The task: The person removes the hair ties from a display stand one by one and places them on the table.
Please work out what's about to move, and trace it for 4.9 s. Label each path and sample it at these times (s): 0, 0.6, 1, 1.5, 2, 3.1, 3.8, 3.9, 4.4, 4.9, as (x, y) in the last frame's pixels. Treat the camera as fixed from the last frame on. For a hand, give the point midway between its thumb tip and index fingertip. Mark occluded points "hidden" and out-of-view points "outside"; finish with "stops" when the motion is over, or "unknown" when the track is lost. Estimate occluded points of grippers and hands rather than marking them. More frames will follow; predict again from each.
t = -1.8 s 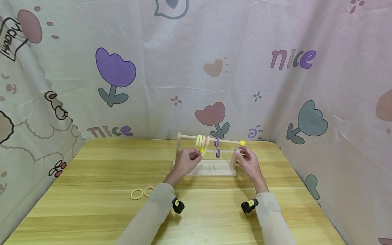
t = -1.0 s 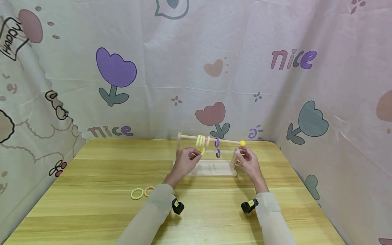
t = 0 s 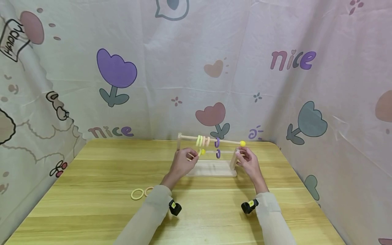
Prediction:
yellow hair tie: (200, 153) (199, 155) (197, 157) (193, 160) (188, 161) (178, 164) (173, 167) (172, 168) (170, 173) (168, 177)
left hand: (194, 158) (192, 161) (192, 164) (187, 167) (182, 169) (171, 170) (166, 175) (166, 176) (163, 179) (161, 183)

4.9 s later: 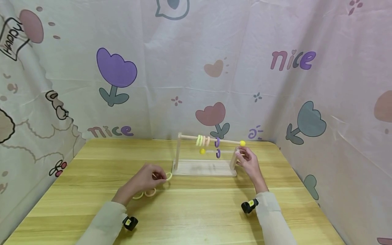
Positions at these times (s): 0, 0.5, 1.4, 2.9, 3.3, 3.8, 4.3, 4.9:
yellow hair tie: (168, 176) (167, 179) (166, 183) (165, 189) (164, 190) stops
left hand: (161, 183) (160, 185) (160, 189) (159, 197) (159, 198) (157, 198) (160, 190) (165, 185)

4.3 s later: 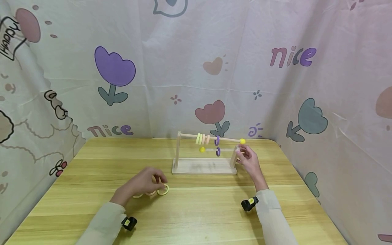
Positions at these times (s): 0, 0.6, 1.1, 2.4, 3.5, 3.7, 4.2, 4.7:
left hand: (160, 188) (165, 184) (175, 177) (198, 167) (213, 160) (215, 160) (216, 161) (214, 155)

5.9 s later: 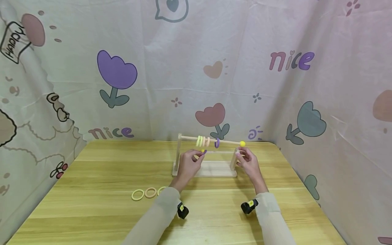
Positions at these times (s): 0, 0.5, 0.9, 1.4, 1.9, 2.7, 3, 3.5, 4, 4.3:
purple hair tie: (205, 152) (203, 151) (201, 151) (200, 150) (199, 152) (199, 159) (197, 161) (192, 164) (188, 168) (187, 172)
left hand: (200, 157) (197, 155) (195, 153) (196, 154) (196, 157) (195, 164) (193, 166) (187, 169) (183, 173) (182, 175)

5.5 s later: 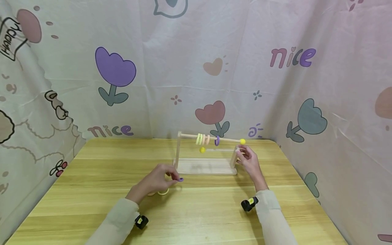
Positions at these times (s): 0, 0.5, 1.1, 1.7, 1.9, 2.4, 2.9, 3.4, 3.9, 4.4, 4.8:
purple hair tie: (179, 180) (179, 185) (178, 188) (176, 188) (176, 188) (175, 188) stops
left hand: (174, 184) (173, 190) (172, 194) (171, 194) (170, 194) (170, 195) (170, 195) (166, 172) (167, 149) (174, 135) (177, 133)

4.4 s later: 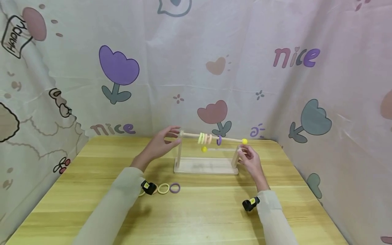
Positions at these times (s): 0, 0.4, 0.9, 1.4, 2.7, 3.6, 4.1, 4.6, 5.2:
right hand: (236, 149) (236, 149) (236, 149) (236, 149) (236, 149) (236, 149) (236, 149) (237, 150) (227, 147)

